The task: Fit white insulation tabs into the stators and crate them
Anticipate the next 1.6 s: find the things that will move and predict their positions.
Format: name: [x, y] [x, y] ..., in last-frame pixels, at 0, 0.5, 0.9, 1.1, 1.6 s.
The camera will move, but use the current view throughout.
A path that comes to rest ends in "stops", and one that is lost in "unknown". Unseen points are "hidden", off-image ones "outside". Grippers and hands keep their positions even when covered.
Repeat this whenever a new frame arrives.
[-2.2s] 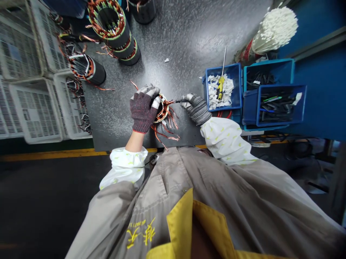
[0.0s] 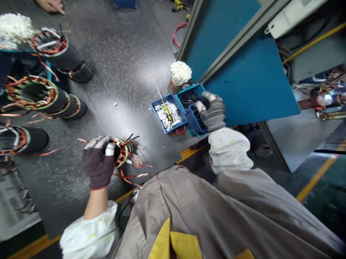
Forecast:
copper-wound stator with loose leads: [119, 153] [120, 151] [120, 150] [120, 150] [108, 160]
blue bin of black sleeves: [200, 117] [198, 104] [197, 96] stops

